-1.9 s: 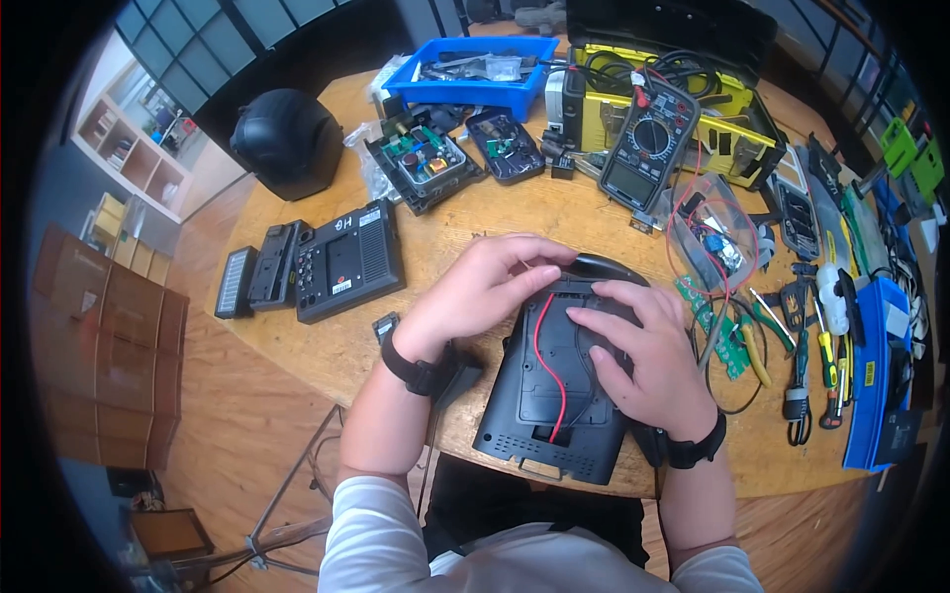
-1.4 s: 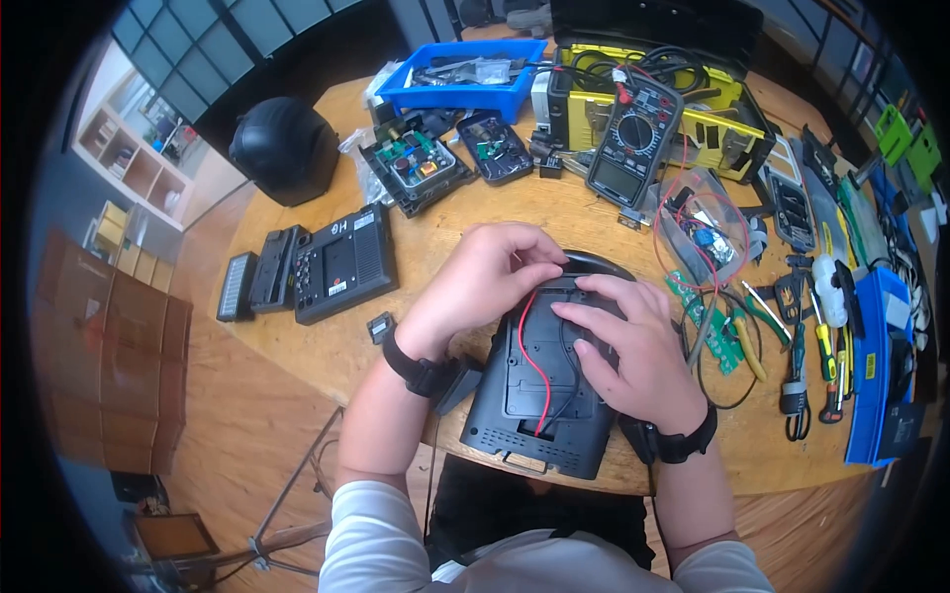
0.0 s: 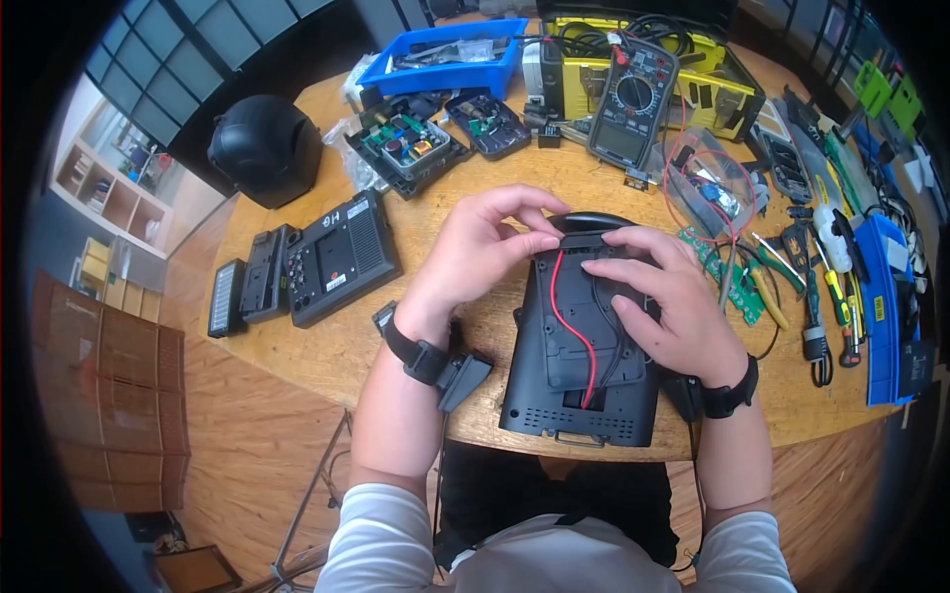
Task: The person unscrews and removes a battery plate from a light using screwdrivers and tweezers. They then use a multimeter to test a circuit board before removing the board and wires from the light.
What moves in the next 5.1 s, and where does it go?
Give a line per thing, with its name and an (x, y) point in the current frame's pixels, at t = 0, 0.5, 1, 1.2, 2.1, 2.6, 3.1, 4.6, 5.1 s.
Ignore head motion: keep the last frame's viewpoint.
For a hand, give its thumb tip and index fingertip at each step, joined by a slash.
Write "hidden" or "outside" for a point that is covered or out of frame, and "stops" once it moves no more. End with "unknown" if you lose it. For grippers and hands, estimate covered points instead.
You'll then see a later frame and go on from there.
green and yellow screwdriver: hidden hidden hidden hidden (673, 301) (613, 107) (575, 125) (570, 131) (578, 130)
left hand: (552, 238)/(563, 208) (553, 241)/(556, 213) (549, 223)/(561, 207) (562, 242)/(570, 217) (561, 253)/(570, 239) (569, 256)/(565, 241) (573, 257)/(567, 243) (559, 251)/(553, 230) (558, 247)/(545, 242)
right hand: (621, 305)/(597, 269) (623, 304)/(599, 269) (623, 305)/(598, 271) (622, 305)/(601, 268) (680, 316)/(677, 274) (617, 125)/outside (582, 149)/(554, 54) (581, 159)/(550, 68) (585, 156)/(556, 70)

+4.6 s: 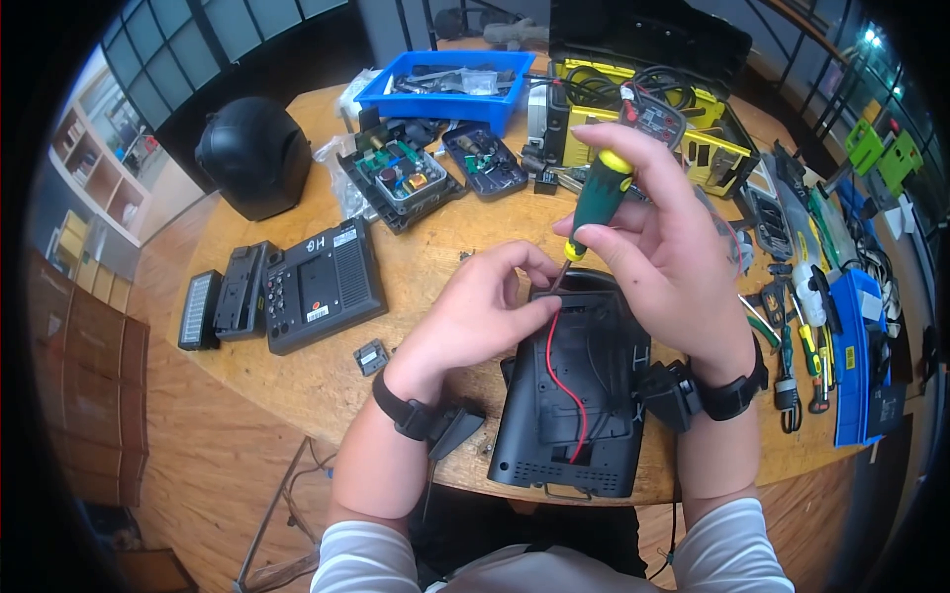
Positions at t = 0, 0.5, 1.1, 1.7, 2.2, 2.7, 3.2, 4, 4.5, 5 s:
green and yellow screwdriver: (594, 205) (603, 205) (648, 183) (624, 200) (607, 209) (580, 231) (589, 218) (590, 216) (577, 219) (580, 229)
left hand: (556, 311)/(551, 289) (553, 305)/(542, 299) (551, 307)/(546, 296) (549, 312)/(544, 298) (549, 314)/(542, 298) (553, 307)/(545, 294) (530, 285)/(549, 269) (534, 302)/(554, 293) (544, 281)/(552, 289) (550, 281)/(556, 290)
right hand: (599, 233)/(584, 136) (604, 230)/(591, 140) (645, 206)/(652, 108) (626, 225)/(622, 125) (615, 233)/(594, 138) (601, 254)/(553, 163) (605, 243)/(573, 146) (601, 240)/(577, 143) (600, 226)/(571, 133) (587, 230)/(595, 178)

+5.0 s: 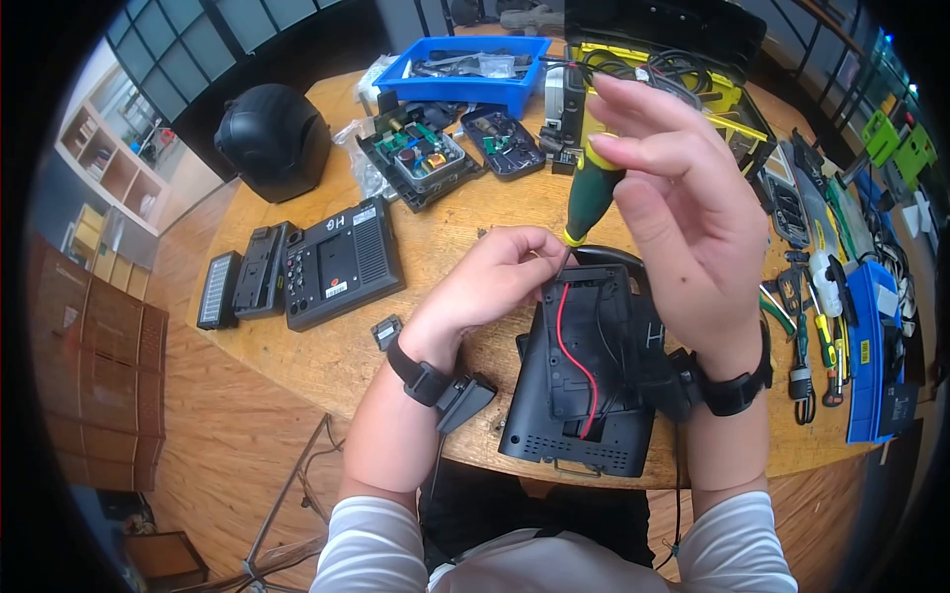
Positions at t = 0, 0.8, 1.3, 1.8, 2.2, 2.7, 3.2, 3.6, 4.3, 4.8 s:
green and yellow screwdriver: (589, 194) (582, 194) (577, 200) (588, 213) (593, 202) (608, 209) (607, 200) (612, 207) (588, 203) (591, 192)
left hand: (566, 255)/(572, 266) (546, 256)/(587, 268) (549, 254)/(588, 265) (549, 257)/(587, 267) (551, 259)/(590, 268) (547, 270)/(590, 269) stops
right hand: (597, 197)/(603, 144) (596, 190)/(596, 148) (564, 219)/(590, 162) (596, 205)/(611, 172) (615, 190)/(616, 164) (624, 184)/(623, 152) (622, 168)/(630, 135) (624, 179)/(629, 150) (600, 179)/(613, 149) (598, 176)/(621, 139)

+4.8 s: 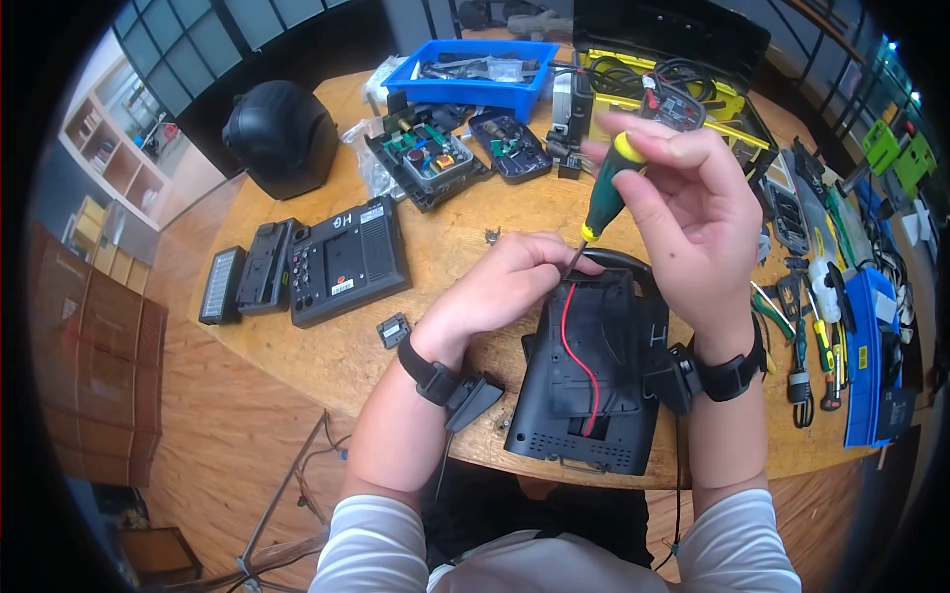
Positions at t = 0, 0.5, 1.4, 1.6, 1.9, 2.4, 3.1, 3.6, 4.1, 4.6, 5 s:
green and yellow screwdriver: (604, 194) (595, 206) (682, 177) (752, 175) (764, 178) (753, 172) (700, 169) (703, 168) (693, 166) (683, 166) (684, 168)
left hand: (556, 275)/(596, 269) (554, 278)/(594, 274) (554, 266)/(583, 251) (500, 212)/(498, 213) (453, 264)/(455, 259) (485, 262)/(488, 254) (562, 248)/(552, 219) (559, 242)/(550, 219) (561, 234)/(549, 219) (568, 244)/(555, 213) (575, 250)/(562, 205)
right hand: (611, 179)/(633, 145) (608, 190)/(615, 153) (726, 152)/(754, 84) (816, 155)/(824, 101) (828, 160)/(834, 109) (819, 151)/(819, 96) (760, 144)/(760, 95) (760, 145)/(761, 95) (734, 150)/(746, 98) (714, 148)/(719, 91) (716, 148)/(721, 93)

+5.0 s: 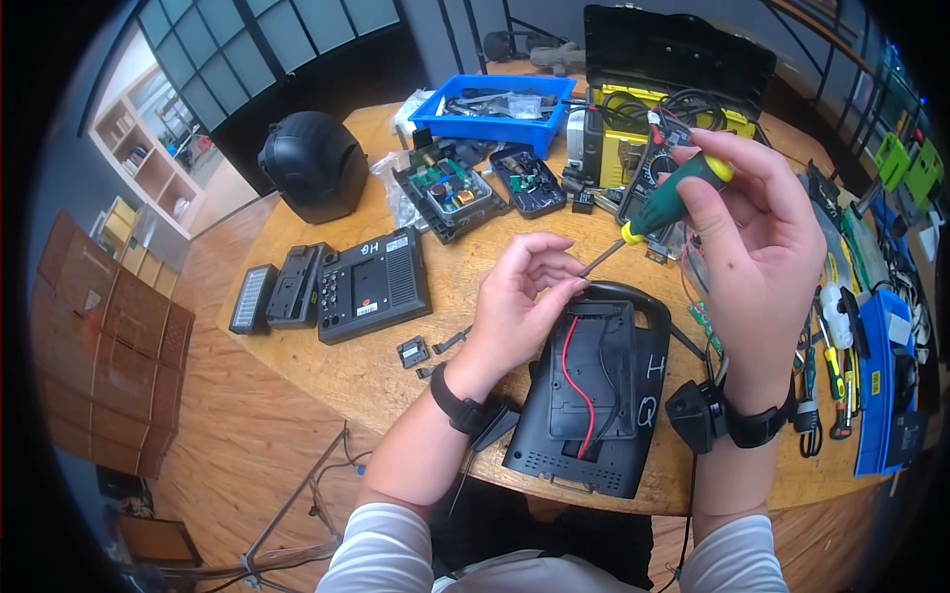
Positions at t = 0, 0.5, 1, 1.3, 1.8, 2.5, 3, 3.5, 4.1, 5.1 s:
green and yellow screwdriver: (659, 208) (659, 208) (656, 234) (656, 236) (653, 236) (652, 238) (660, 238) (655, 224) (645, 225) (658, 230)
tiny screw: (582, 274) (582, 275) (621, 306) hidden hidden hidden hidden hidden hidden hidden
left hand: (576, 283)/(565, 241) (576, 285)/(565, 242) (616, 308)/(626, 278) (616, 304)/(624, 280) (602, 298)/(620, 272) (601, 304)/(619, 274) (595, 309)/(601, 298) stops
right hand: (688, 187)/(694, 133) (689, 184)/(694, 133) (656, 217)/(654, 174) (657, 217)/(654, 176) (656, 224)/(649, 186) (657, 224)/(648, 185) (649, 206)/(670, 182) (658, 194)/(674, 167) (655, 203)/(652, 159) (679, 192)/(680, 169)

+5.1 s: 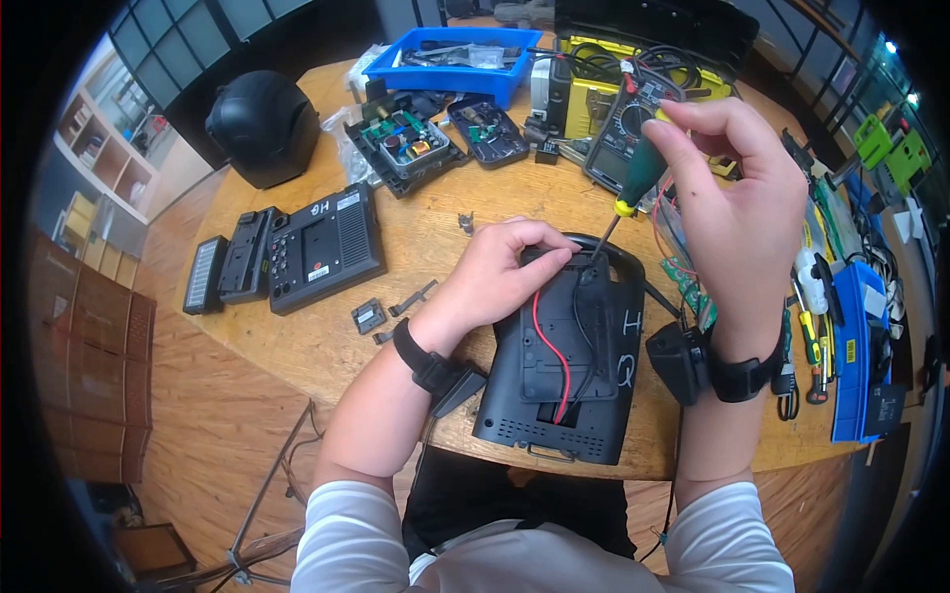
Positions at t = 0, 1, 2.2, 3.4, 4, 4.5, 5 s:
left hand: (566, 256)/(570, 250) (564, 254)/(568, 248) (564, 255)/(571, 251) (563, 253)/(570, 250) (548, 230)/(568, 249) (510, 212)/(574, 249) (567, 256)/(570, 251)
right hand: (665, 132)/(665, 108) (666, 140)/(665, 119) (671, 138)/(681, 116) (661, 129)/(669, 116) (664, 120)/(655, 98) (645, 147)/(662, 117) (650, 144)/(664, 125)

